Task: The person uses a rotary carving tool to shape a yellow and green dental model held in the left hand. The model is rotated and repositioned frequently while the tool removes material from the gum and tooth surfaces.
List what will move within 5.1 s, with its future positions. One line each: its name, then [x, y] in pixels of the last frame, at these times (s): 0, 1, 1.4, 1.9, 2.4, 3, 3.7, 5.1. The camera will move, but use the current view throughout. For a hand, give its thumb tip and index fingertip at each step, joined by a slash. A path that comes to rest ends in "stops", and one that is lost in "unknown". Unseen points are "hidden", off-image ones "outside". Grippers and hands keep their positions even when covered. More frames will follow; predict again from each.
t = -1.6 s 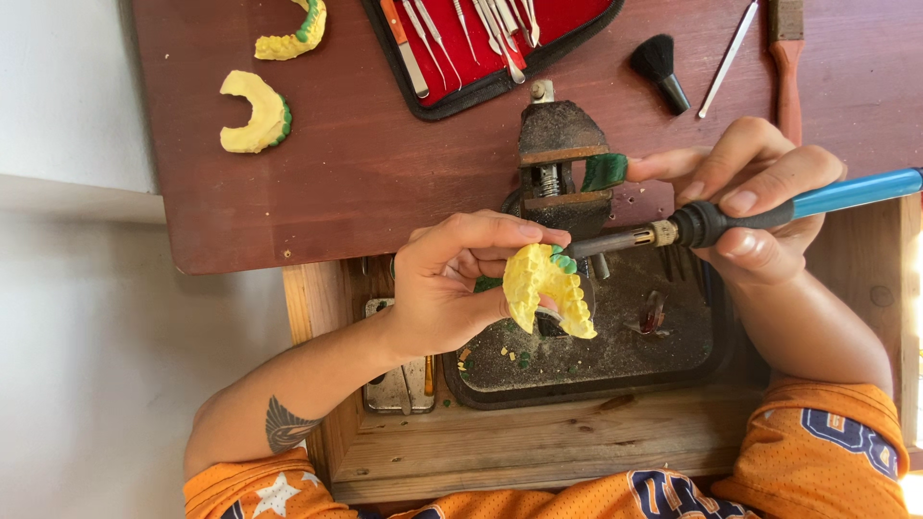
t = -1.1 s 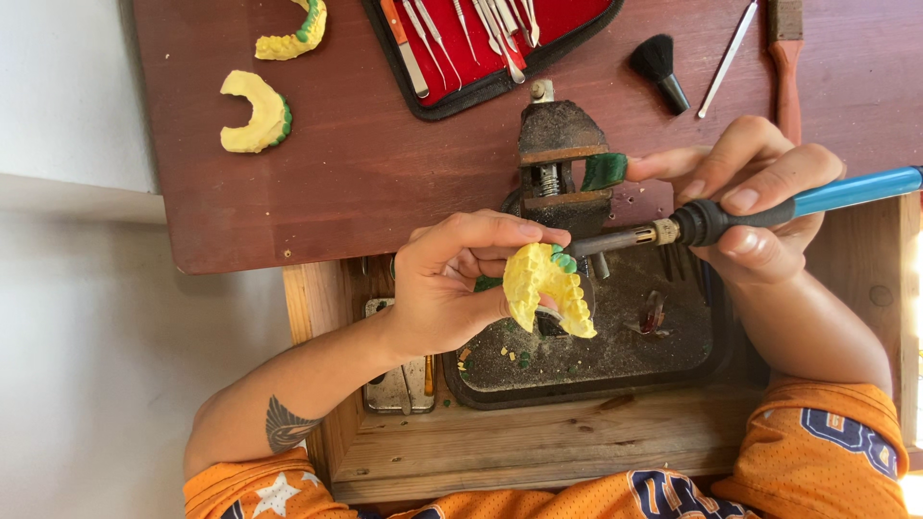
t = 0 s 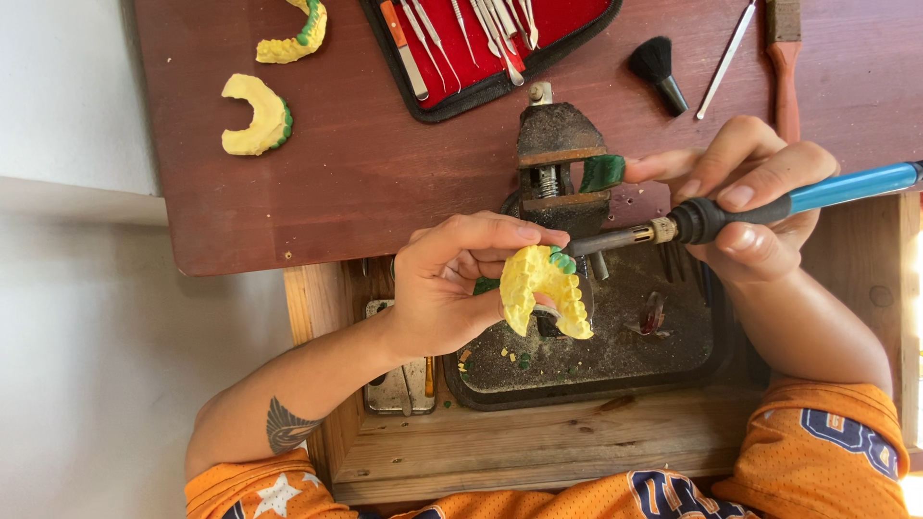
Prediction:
yellow dental model with green wax: [544, 281] [543, 281] [541, 282] [540, 281] [539, 281] [535, 285] [519, 290] [539, 338]
blue-handled soldering iron style carving tool: [750, 212] [749, 210] [750, 211] [750, 210] [750, 210] [775, 180] [812, 112] [811, 120]
left hand: [547, 303]/[534, 241] [547, 303]/[531, 239] [546, 303]/[533, 240] [546, 303]/[533, 240] [546, 303]/[533, 240] [544, 302]/[531, 247] [528, 298]/[524, 266] [521, 337]/[525, 342]
right hand: [732, 236]/[737, 199] [737, 231]/[742, 199] [733, 234]/[739, 200] [734, 230]/[740, 198] [737, 228]/[741, 199] [779, 189]/[771, 169] [831, 110]/[810, 99] [813, 117]/[800, 107]

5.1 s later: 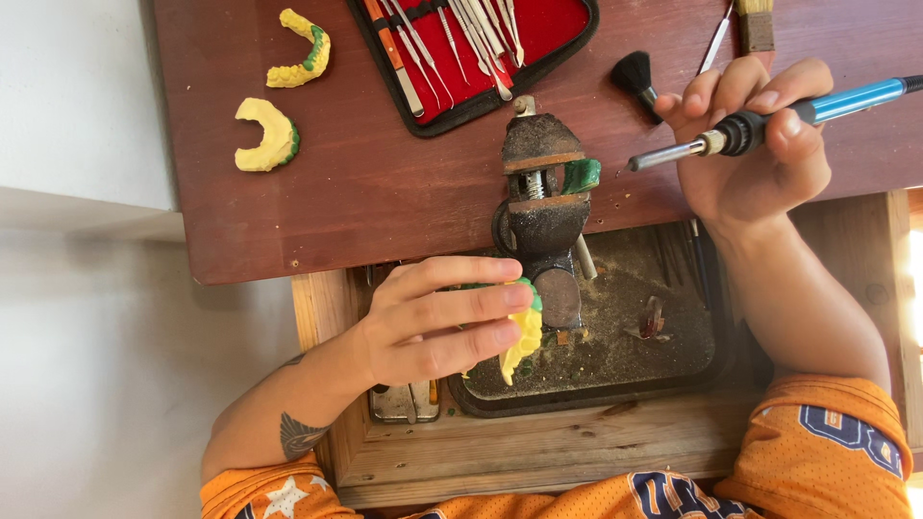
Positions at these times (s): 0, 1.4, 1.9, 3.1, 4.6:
blue-handled soldering iron style carving tool: [776, 124] [764, 129] [757, 221] [719, 240] [715, 243]
right hand: [776, 121]/[766, 112] [758, 126]/[752, 118] [752, 245]/[743, 208] [716, 265]/[711, 243] [711, 265]/[710, 240]

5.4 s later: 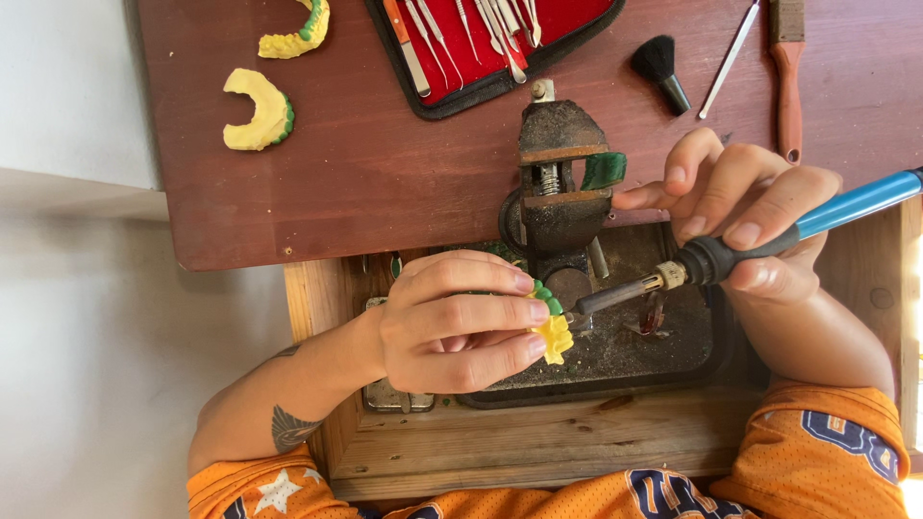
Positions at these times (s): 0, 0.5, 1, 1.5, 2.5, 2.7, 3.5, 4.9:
yellow dental model with green wax: [551, 326] [551, 326] [552, 327] [551, 328] [540, 321] [527, 295] [543, 292] [538, 280]
blue-handled soldering iron style carving tool: [750, 245] [749, 243] [749, 242] [749, 241] [817, 182] [815, 131] [812, 124] [798, 188]
left hand: [536, 335]/[534, 346] [540, 336]/[535, 345] [538, 337]/[537, 348] [538, 338]/[536, 348] [535, 328]/[526, 295] [534, 293]/[533, 254] [534, 283]/[552, 258] [534, 293]/[533, 244]
right hand: [744, 270]/[743, 244] [742, 268]/[738, 238] [740, 266]/[736, 236] [744, 264]/[740, 234] [837, 181]/[817, 165] [832, 121]/[823, 109] [809, 119]/[805, 108] [798, 205]/[786, 169]

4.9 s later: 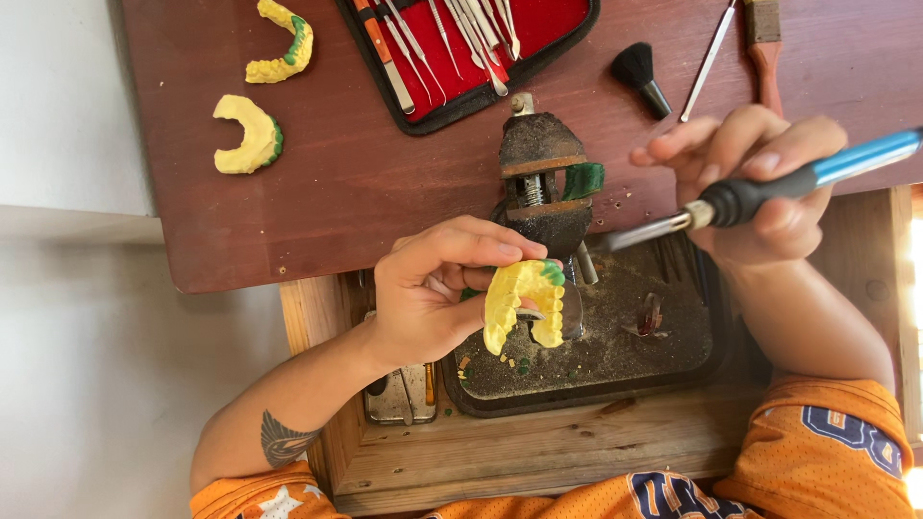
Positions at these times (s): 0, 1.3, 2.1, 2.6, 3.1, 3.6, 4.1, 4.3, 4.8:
blue-handled soldering iron style carving tool: [772, 190] [722, 215] stops
left hand: [519, 304]/[515, 256] [519, 306]/[498, 265] stops
right hand: [773, 207]/[759, 172] [712, 240]/[714, 203] [716, 232]/[719, 201] [713, 239]/[714, 206] [716, 235]/[715, 205] [717, 228]/[719, 200] [715, 235]/[717, 206] [713, 236]/[716, 205] [717, 229]/[719, 201]

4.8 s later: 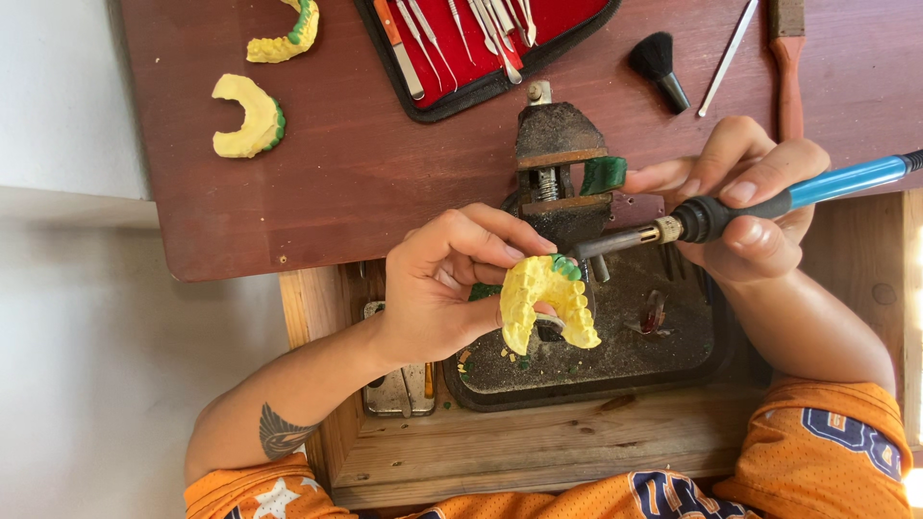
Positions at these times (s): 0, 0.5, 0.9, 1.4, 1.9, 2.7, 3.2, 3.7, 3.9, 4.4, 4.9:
blue-handled soldering iron style carving tool: [746, 208] [745, 208] [746, 206] [747, 205] [758, 200] [803, 127] [801, 128] [799, 128] [800, 127] [764, 214] [760, 215]
left hand: [532, 307]/[516, 262] [532, 307]/[516, 262] [533, 309]/[515, 264] [531, 309]/[515, 264] [533, 306]/[521, 255] [530, 287]/[526, 244] [532, 289]/[530, 242] [529, 287]/[531, 242] [531, 290]/[530, 244] [533, 299]/[525, 260] [536, 299]/[525, 263]
right hand: [740, 229]/[743, 199] [736, 231]/[740, 202] [737, 225]/[741, 199] [738, 226]/[739, 198] [754, 216]/[750, 191] [801, 127]/[797, 113] [803, 122]/[795, 112] [800, 123]/[794, 110] [801, 119]/[797, 111] [758, 232]/[761, 204] [752, 234]/[753, 205]

